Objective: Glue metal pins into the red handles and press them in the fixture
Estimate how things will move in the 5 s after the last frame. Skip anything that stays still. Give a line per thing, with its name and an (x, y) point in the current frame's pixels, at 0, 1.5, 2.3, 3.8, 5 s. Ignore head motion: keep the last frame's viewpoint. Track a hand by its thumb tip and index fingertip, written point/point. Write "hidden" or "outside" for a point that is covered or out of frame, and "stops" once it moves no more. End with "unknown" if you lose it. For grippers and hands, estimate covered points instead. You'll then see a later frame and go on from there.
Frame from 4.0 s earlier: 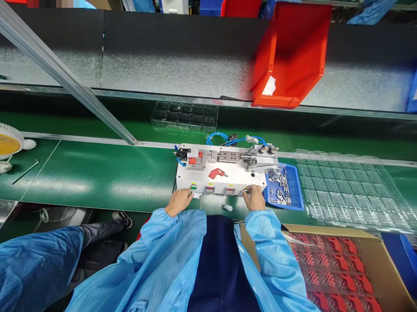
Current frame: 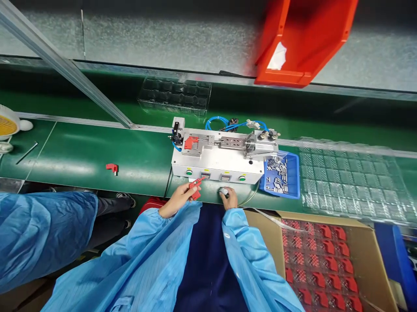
red plastic handle: (195, 189) (201, 182) (202, 183) stops
small white glue bottle: (225, 192) (236, 183) (235, 182) (234, 178) (229, 176)
left hand: (199, 185)/(200, 190) (203, 178)/(205, 185) (204, 179)/(207, 184) (206, 181)/(207, 184) (207, 180)/(209, 182)
right hand: (219, 189)/(221, 188) (233, 180)/(234, 179) (231, 179)/(233, 179) (230, 176)/(231, 177) (226, 176)/(226, 177)

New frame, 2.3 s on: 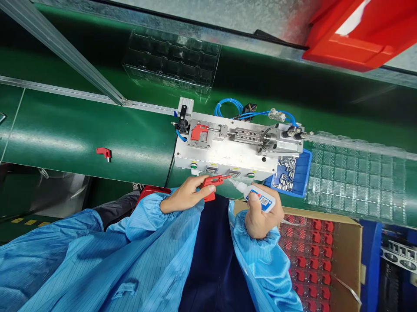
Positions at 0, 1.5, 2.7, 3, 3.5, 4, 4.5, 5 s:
red plastic handle: (212, 185) (213, 183) (214, 182) (213, 180) (213, 177) (214, 178) (212, 179) (206, 180)
small white glue bottle: (257, 197) (253, 187) (246, 185) (240, 182) (244, 183) (253, 186) (221, 184) (222, 182)
left hand: (215, 184)/(217, 185) (217, 184)/(215, 185) (218, 182)/(218, 181) (218, 178)/(218, 178) (218, 176)/(218, 178) (219, 177)/(218, 180) (217, 179)/(215, 182) (210, 178)/(206, 184)
right hand: (251, 190)/(249, 186) (247, 182)/(245, 180) (241, 181)/(239, 179) (234, 179)/(233, 178) (239, 180)/(237, 178) (247, 180)/(246, 179) (216, 185)/(219, 183) (258, 184)/(255, 181)

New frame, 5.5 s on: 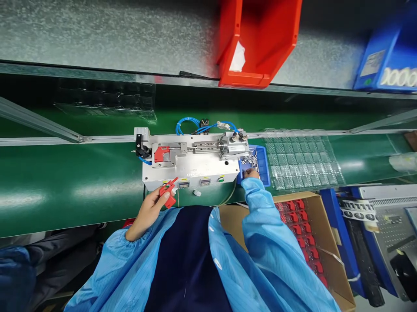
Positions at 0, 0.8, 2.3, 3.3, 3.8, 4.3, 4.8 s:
red plastic handle: (168, 192) (165, 189) (152, 184) (155, 182) stops
metal pin: hidden (204, 162) (177, 144) stops
left hand: (169, 190)/(172, 195) (167, 187)/(167, 185) (153, 181)/(155, 183) (158, 179)/(158, 182) stops
right hand: (242, 168)/(243, 169) (200, 162)/(204, 160) (176, 144)/(174, 146) stops

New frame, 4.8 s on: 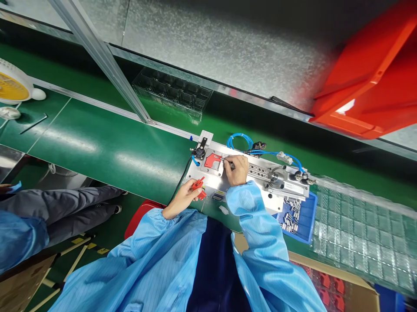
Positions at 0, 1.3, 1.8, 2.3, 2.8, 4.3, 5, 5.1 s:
red plastic handle: (212, 160) (212, 160) (212, 160) (212, 159) (223, 154) (235, 187) stops
red plastic handle: (197, 188) (199, 189) (200, 190) (199, 189) (197, 185) (212, 162) stops
left hand: (203, 187)/(198, 188) (205, 188)/(200, 189) (205, 189)/(201, 190) (204, 189)/(202, 186) (202, 187)/(201, 182) (196, 186)/(198, 187) (200, 192)/(194, 195) (207, 195)/(201, 197)
right hand: (225, 159)/(223, 160) (224, 163)/(221, 160) (229, 167)/(226, 160) (216, 162)/(212, 156) (226, 156)/(224, 152) (266, 210)/(264, 207) (254, 210)/(255, 211) (251, 210)/(255, 211)

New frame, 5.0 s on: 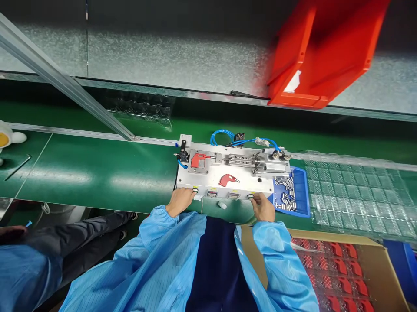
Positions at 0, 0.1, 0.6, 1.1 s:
red plastic handle: (227, 179) (227, 179) (225, 185) (205, 200)
left hand: (194, 192)/(190, 197) (201, 194)/(196, 198) (227, 189)/(231, 184) (203, 198)/(213, 192)

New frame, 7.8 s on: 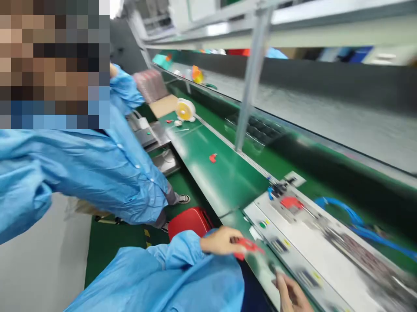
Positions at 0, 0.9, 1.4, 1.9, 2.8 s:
red plastic handle: (246, 247) (248, 239) (263, 252) (274, 257) (274, 259)
small white glue bottle: (274, 274) (296, 285) outside outside outside
left hand: (248, 252)/(241, 247) (254, 240)/(247, 238) (269, 252)/(261, 248) (281, 261)/(273, 256) (280, 261)/(273, 257)
right hand: (273, 271)/(273, 277) (285, 275)/(286, 276) (317, 299)/(312, 293) unknown

